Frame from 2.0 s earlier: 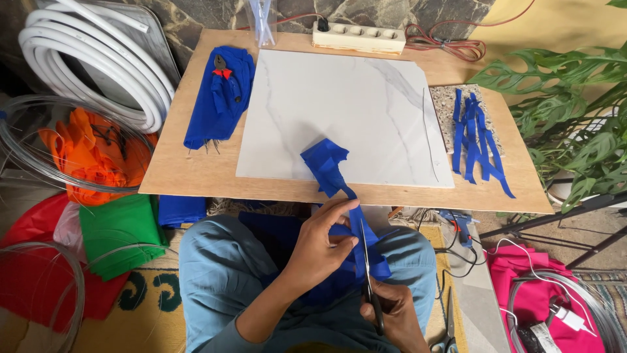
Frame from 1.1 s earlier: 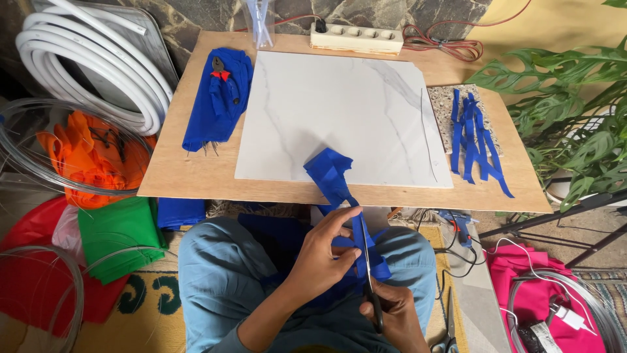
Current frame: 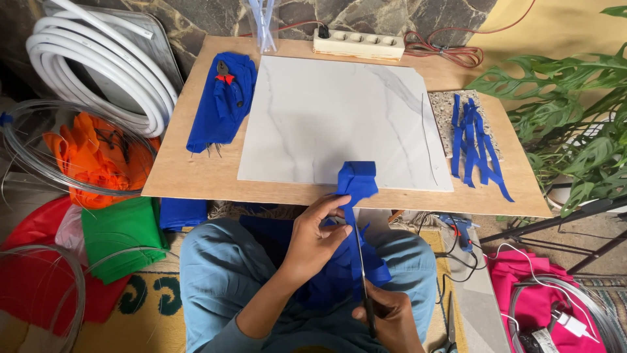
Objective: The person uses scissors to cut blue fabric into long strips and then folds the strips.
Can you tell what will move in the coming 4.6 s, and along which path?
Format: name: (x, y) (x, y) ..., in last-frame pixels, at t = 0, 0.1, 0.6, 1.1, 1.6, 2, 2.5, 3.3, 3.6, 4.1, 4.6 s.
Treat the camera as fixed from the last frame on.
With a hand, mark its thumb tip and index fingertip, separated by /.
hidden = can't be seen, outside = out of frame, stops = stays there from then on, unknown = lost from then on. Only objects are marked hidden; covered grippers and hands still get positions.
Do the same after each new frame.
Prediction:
black-handled scissors: (364, 279) (364, 280) (368, 280) (370, 282) (376, 287) (381, 284) (382, 287) (380, 284) (379, 281) (384, 280) (397, 279)
tapered blue fabric piece: (353, 188) (356, 191) (358, 196) (356, 196) (352, 191) (356, 190) (360, 191) (356, 192) (353, 191) (352, 190) (367, 208)
left hand: (351, 232)/(351, 198) (349, 233)/(351, 199) (353, 244)/(358, 207) (355, 252)/(365, 213) (361, 246)/(365, 198) (368, 252)/(376, 201) (372, 253)/(376, 203) (371, 255)/(377, 205) (368, 254)/(374, 205) (352, 227)/(360, 201) (359, 258)/(375, 225)
right hand: (348, 311)/(355, 279) (348, 312)/(353, 279) (358, 310)/(352, 286) (360, 315)/(355, 284) (367, 321)/(363, 291) (372, 317)/(366, 292) (368, 315)/(367, 286) (369, 309)/(365, 286) (368, 303)/(363, 285) (382, 322)/(370, 292) (411, 318)/(411, 314)

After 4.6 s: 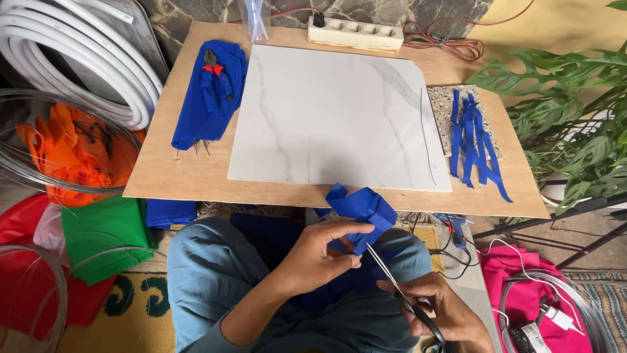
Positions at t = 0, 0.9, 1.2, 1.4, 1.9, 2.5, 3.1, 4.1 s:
black-handled scissors: (395, 283) (392, 288) (393, 288) (394, 289) (396, 294) (437, 227) (390, 149) (411, 148)
tapered blue fabric piece: (364, 211) (363, 212) (363, 213) (364, 214) (365, 216) (355, 197) (352, 171) (331, 141)
narrow blue fabric strip: hidden hidden hidden hidden hidden (344, 259) (363, 214) (376, 203)
left hand: (356, 264)/(373, 229) (357, 259)/(374, 230) (357, 261)/(374, 231) (356, 264)/(375, 232) (360, 268)/(377, 237) (355, 242)/(359, 200) (361, 199)/(348, 154) (343, 151)/(321, 117)
right hand: (410, 326)/(409, 318) (404, 329)/(386, 292) (404, 327)/(387, 294) (407, 320)/(387, 296) (409, 322)/(386, 301) (429, 253)/(435, 234) (401, 165)/(400, 160) (406, 249)/(385, 248)

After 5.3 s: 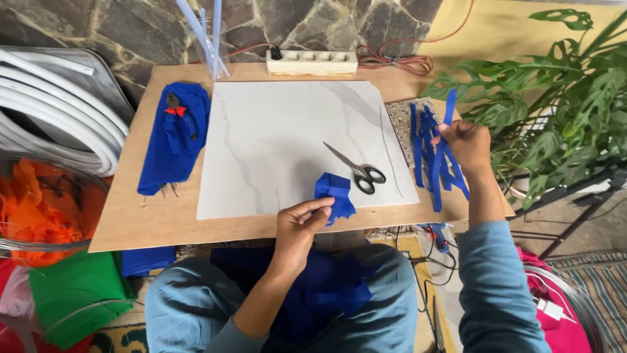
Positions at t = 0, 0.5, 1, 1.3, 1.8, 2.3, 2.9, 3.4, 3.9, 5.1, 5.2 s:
tapered blue fabric piece: (334, 195) (338, 207) (362, 226) (363, 244) (345, 246) (349, 211) (339, 233) (335, 240) (337, 239) (328, 211) (326, 212)
left hand: (332, 211)/(333, 198) (352, 228)/(349, 220) (332, 263)/(346, 235) (338, 221)/(340, 223) (325, 199)/(324, 200) (288, 182)/(281, 166) (330, 244)/(308, 212) (319, 246)/(319, 244) (334, 269)/(326, 233) (250, 217)/(247, 207) (247, 209)/(238, 196)
right hand: (439, 128)/(442, 137) (367, 216)/(346, 217) (365, 242)/(352, 246) (357, 265)/(375, 274) (348, 276)/(354, 279) (356, 260)/(351, 251) (349, 255)/(339, 235) (346, 226)/(342, 229) (350, 220)/(343, 212) (385, 194)/(383, 206) (384, 201)/(382, 213)

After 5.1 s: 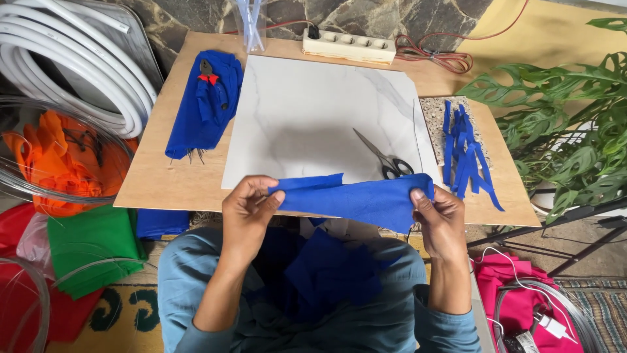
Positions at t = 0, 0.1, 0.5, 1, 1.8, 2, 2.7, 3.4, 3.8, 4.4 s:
tapered blue fabric piece: (358, 199) (355, 199) (330, 208) (317, 213) (322, 240) (332, 246) (347, 241) (352, 218) (358, 213) (346, 214)
left hand: (281, 194)/(278, 184) (278, 186)/(272, 172) (272, 139)/(262, 118) (280, 169)/(278, 158) (332, 244)/(333, 244) (344, 257)/(345, 259) (350, 269)/(342, 276) (348, 284)/(326, 284) (344, 282)/(343, 284) (316, 279)/(325, 270)
right hand: (416, 189)/(412, 201) (414, 196)/(409, 209) (371, 241)/(364, 256) (341, 245)/(332, 254) (383, 272)/(345, 251) (346, 250)/(337, 235) (356, 214)/(353, 210) (384, 161)/(385, 167) (390, 156)/(392, 158) (391, 166)/(397, 163)

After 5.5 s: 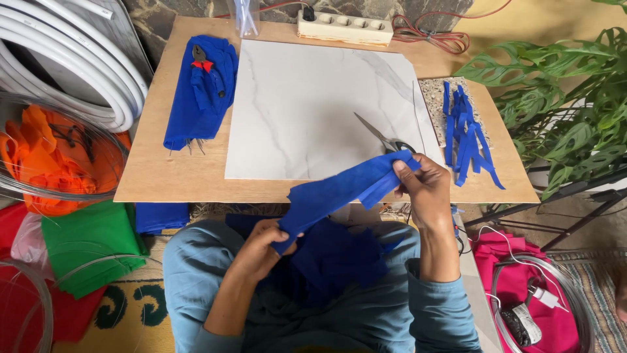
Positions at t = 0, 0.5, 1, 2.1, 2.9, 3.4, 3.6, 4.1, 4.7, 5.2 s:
black-handled scissors: (386, 142) (386, 142) (386, 142) (386, 142) (386, 142) (386, 142) (386, 142) (386, 142) (386, 142) (390, 130)
tapered blue fabric piece: (340, 191) (325, 168) (343, 168) (366, 203) (362, 212) (370, 224) (368, 225) (353, 187) (343, 168) (340, 162)
left hand: (289, 236)/(287, 238) (264, 154)/(268, 154) (315, 193)/(312, 196) (339, 249)/(340, 240) (332, 255)/(344, 235) (346, 276)/(363, 222) (347, 272)/(357, 219) (341, 237)/(321, 218) (339, 221)/(341, 209) (338, 221)/(341, 206)
right hand: (399, 161)/(397, 165) (385, 216)/(386, 218) (352, 230)/(348, 232) (356, 204)/(361, 194) (362, 170)/(359, 168) (361, 185)/(359, 183) (358, 181)/(357, 180) (352, 141)/(343, 132) (348, 124)/(346, 115) (408, 153)/(410, 142)

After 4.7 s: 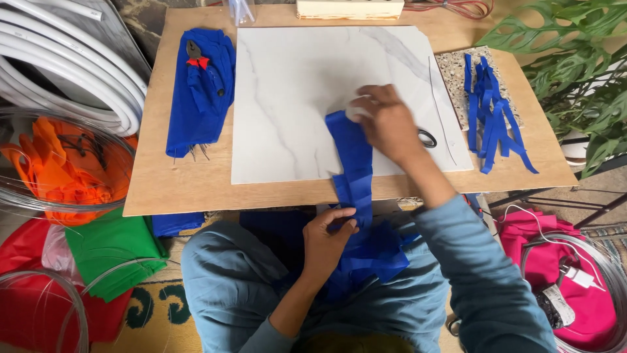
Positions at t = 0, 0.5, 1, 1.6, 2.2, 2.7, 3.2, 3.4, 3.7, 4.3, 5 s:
black-handled scissors: (425, 137) (406, 130) (411, 134) (387, 270) (373, 264) (373, 263) (371, 260) (370, 259) (369, 257) (369, 267) (370, 268)
tapered blue fabric piece: (355, 165) (351, 160) (350, 159) (346, 156) (345, 160) (345, 161) (345, 163) (344, 164) (344, 166) (342, 173) (350, 181)
left hand: (354, 221)/(356, 209) (353, 223)/(355, 207) (351, 223)/(353, 207) (353, 222)/(350, 203) (353, 228)/(349, 203) (355, 231)/(350, 204) (356, 237)/(350, 207) (356, 238)/(349, 207) (358, 243)/(348, 207) (347, 221)/(351, 197) (348, 232)/(352, 201)
right hand: (357, 116)/(353, 107) (424, 141)/(426, 130) (418, 145)/(411, 127) (387, 295)/(385, 281) (368, 285)/(369, 264) (369, 286)/(369, 267) (366, 281)/(368, 262) (367, 283)/(368, 263) (364, 277)/(365, 259) (365, 288)/(365, 268) (366, 293)/(367, 270)

